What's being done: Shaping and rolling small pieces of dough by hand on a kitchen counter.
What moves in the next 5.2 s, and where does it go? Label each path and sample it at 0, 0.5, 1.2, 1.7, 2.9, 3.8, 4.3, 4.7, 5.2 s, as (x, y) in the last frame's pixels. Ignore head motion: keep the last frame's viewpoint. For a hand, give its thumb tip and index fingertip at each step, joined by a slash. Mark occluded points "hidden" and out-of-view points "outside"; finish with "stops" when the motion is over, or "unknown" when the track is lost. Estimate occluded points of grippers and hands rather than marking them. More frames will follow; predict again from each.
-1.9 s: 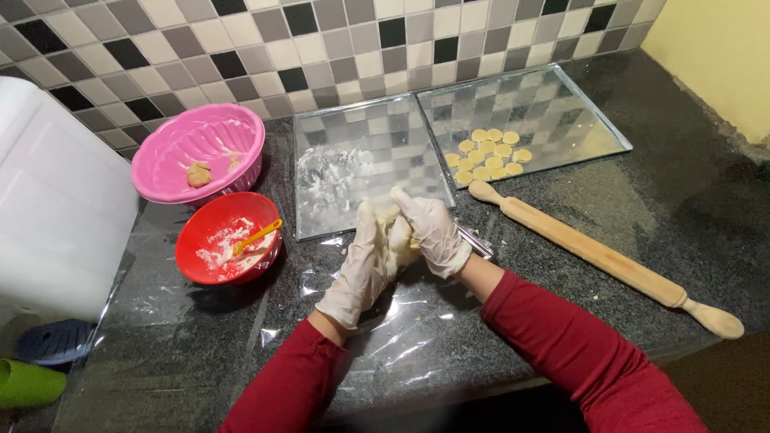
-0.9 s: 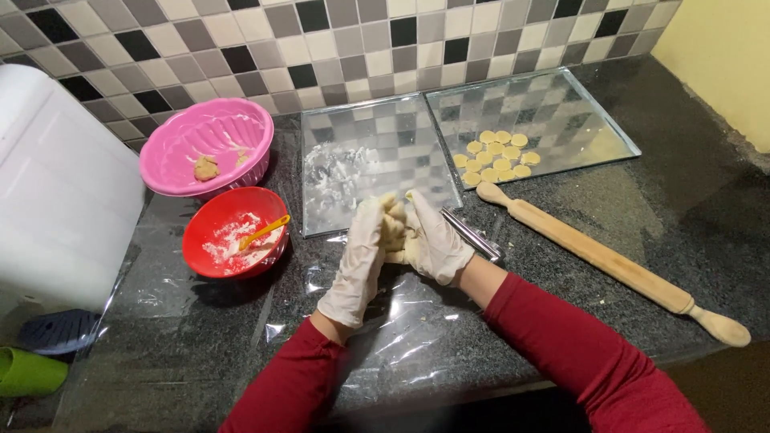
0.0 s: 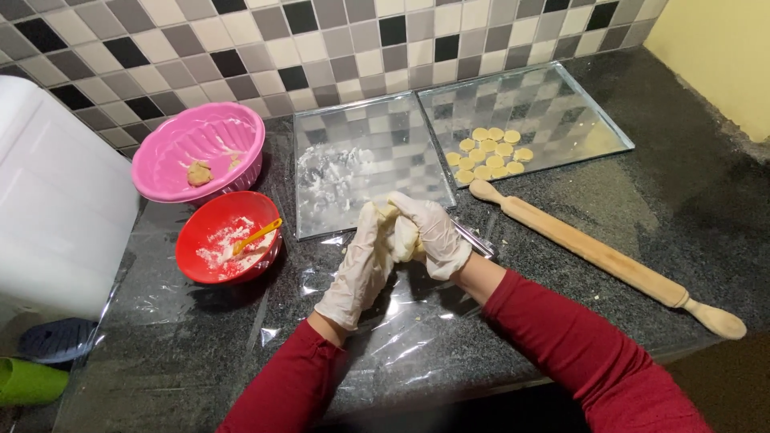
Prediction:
pale yellow dough ball: (409, 241) (382, 243) (396, 237) (418, 232) (376, 235) (404, 237) (375, 247) (395, 244) (413, 236)
left hand: (387, 214)/(406, 208) (376, 218)/(383, 214) (412, 218)/(395, 196) (376, 211)/(386, 201) (364, 203)/(382, 217) (385, 227)/(382, 194) (360, 204)/(400, 224) (360, 205)/(384, 221) (386, 228)/(390, 197)
right hand: (394, 191)/(395, 223) (393, 199)/(377, 212) (394, 194)/(377, 216) (408, 174)/(399, 223) (418, 182)/(383, 211) (387, 185)/(395, 230) (398, 207)/(384, 221) (403, 197)/(380, 226) (395, 191)/(390, 215)

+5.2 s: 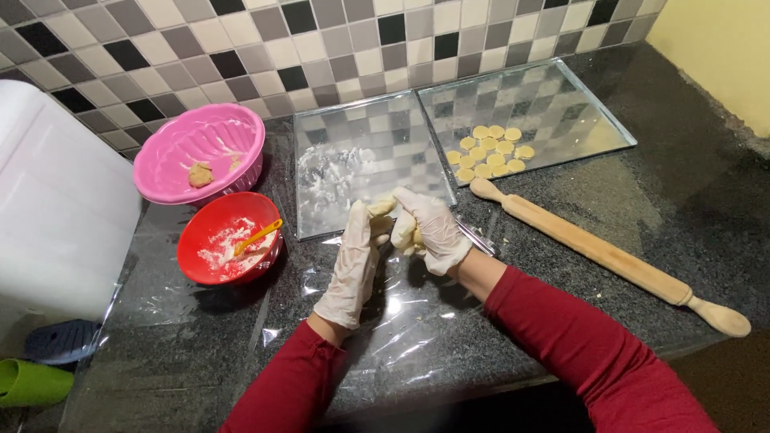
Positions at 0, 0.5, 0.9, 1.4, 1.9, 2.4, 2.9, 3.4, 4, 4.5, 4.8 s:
pale yellow dough ball: (414, 236) (381, 245) (360, 245) (408, 250) (390, 249) (370, 256) (401, 248) (422, 228) (363, 248) (403, 245) (418, 236)
left hand: (386, 229)/(390, 197) (363, 211)/(391, 218) (354, 210)/(373, 207) (378, 210)/(393, 194) (375, 215)/(399, 223) (365, 205)/(385, 215) (383, 209)/(383, 182) (348, 211)/(374, 191) (354, 206)/(366, 216) (403, 221)/(401, 206) (396, 212)/(390, 199)
right hand: (395, 191)/(391, 215) (375, 216)/(365, 214) (391, 198)/(374, 215) (385, 206)/(388, 238) (386, 223)/(380, 236) (396, 191)/(374, 220) (389, 204)/(373, 232) (403, 179)/(399, 212) (404, 177)/(382, 197) (392, 199)/(377, 216) (395, 196)/(390, 225)

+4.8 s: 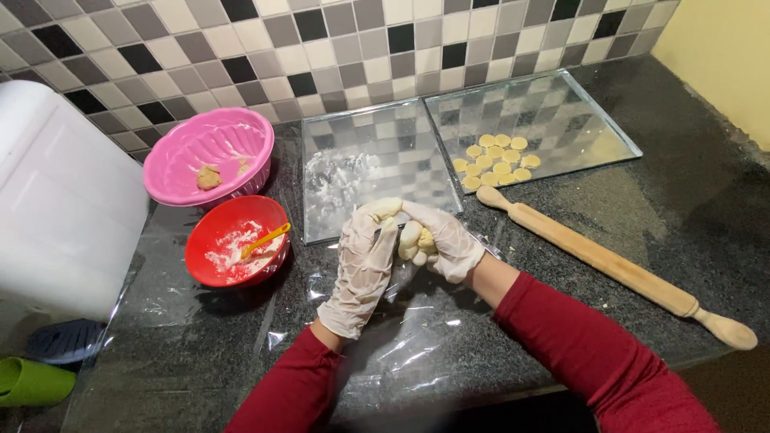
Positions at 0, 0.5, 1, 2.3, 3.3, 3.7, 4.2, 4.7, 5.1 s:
pale yellow dough ball: (423, 241) (406, 236) (374, 247) (387, 245) (397, 234) (372, 245) (386, 238) (392, 231) (383, 216)
left hand: (404, 217)/(397, 204) (377, 208)/(407, 214) (369, 206)/(392, 223) (359, 204)/(402, 212) (389, 222)/(395, 223) (369, 205)/(380, 226) (392, 238)/(388, 209) (388, 213)/(391, 206) (379, 213)/(382, 193)
right hand: (402, 200)/(396, 229) (407, 215)/(399, 191) (409, 206)/(389, 207) (380, 251)/(384, 243) (376, 242)/(384, 219) (383, 228)/(384, 217) (372, 232)/(372, 222) (373, 232)/(373, 218) (378, 223)/(379, 194)

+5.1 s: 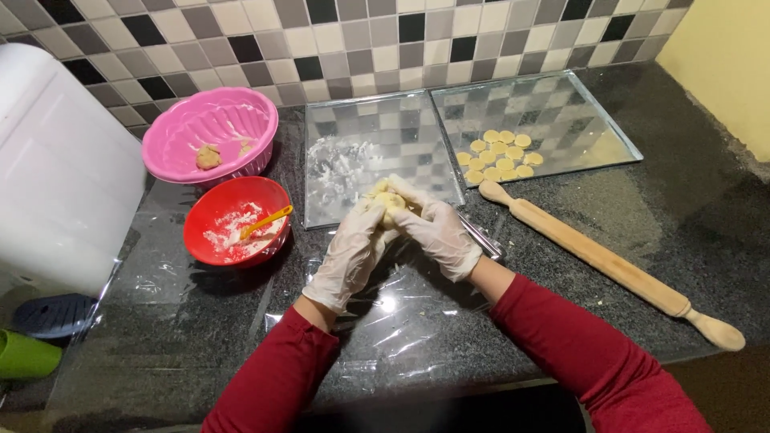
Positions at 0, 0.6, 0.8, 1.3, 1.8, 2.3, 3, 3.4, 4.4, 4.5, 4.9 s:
pale yellow dough ball: (389, 204) (395, 212) (406, 215) (444, 216) (449, 217) (419, 229) (404, 232) (401, 231) (429, 226) (416, 219) (399, 217)
left hand: (384, 201)/(388, 182) (389, 206)/(393, 184) (390, 215)/(395, 189) (405, 230)/(403, 235) (404, 272)/(395, 271) (401, 228)/(386, 226) (405, 236)/(400, 235) (399, 238)/(395, 225) (384, 207)/(387, 201) (384, 206)/(387, 199) (371, 200)/(374, 194)
right hand: (384, 210)/(386, 182) (373, 224)/(385, 186) (397, 207)/(393, 190) (430, 166)/(430, 206) (436, 170)/(435, 207) (414, 184)/(406, 218) (406, 189)/(383, 214) (414, 201)/(396, 220) (411, 189)/(410, 216) (415, 196)/(397, 205) (399, 210)/(389, 205)

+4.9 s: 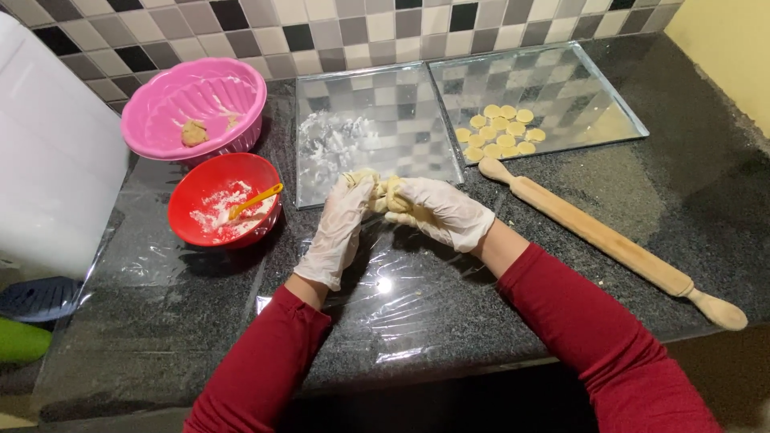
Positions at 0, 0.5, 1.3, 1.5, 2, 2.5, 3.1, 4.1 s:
pale yellow dough ball: (393, 196) (381, 217) (367, 216) (368, 216) (378, 221) (374, 219) (366, 219) (442, 197)
left hand: (364, 179)/(367, 172) (371, 164)/(402, 181) (369, 174)/(389, 188) (368, 177)/(389, 190) (377, 187)/(394, 193) (367, 182)/(379, 190) (354, 163)/(366, 190) (317, 171)/(383, 176)
right hand: (394, 188)/(382, 184) (363, 228)/(365, 196) (421, 220)/(427, 214) (415, 224)/(420, 214) (388, 214)/(395, 221) (399, 204)/(386, 198) (383, 202)/(368, 192) (426, 137)/(423, 182)

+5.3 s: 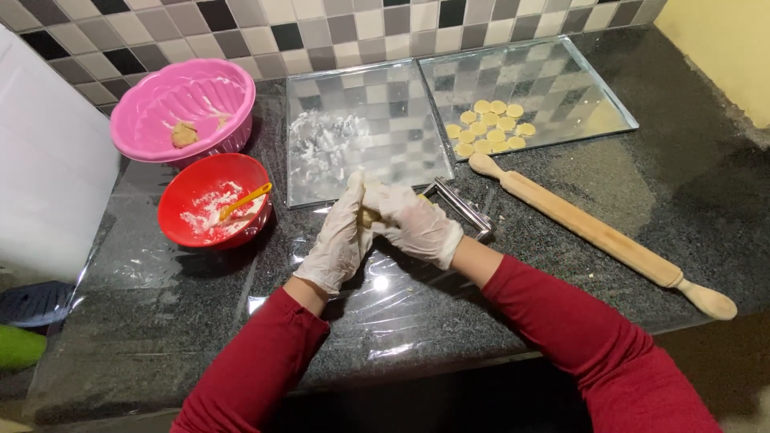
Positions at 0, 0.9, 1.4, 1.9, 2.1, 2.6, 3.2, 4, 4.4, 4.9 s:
pale yellow dough ball: (369, 216) (347, 210) (374, 192) (387, 191) (385, 190) (383, 195) (384, 188) (399, 215) (401, 225) (386, 219)
left hand: (355, 183)/(372, 191) (321, 173)/(337, 214) (394, 217)/(383, 201) (373, 183)/(380, 169) (377, 188)/(380, 167) (378, 192)/(384, 174) (397, 190)/(395, 173) (416, 218)/(409, 196) (394, 198)/(402, 185) (371, 193)/(378, 185)
right hand: (370, 237)/(389, 210) (378, 213)/(376, 201) (364, 210)/(372, 188) (371, 192)/(383, 177) (369, 195)/(376, 182) (375, 190)/(378, 183) (374, 191)/(371, 181) (384, 194)/(382, 198) (379, 192)/(375, 204) (392, 227)/(368, 208)

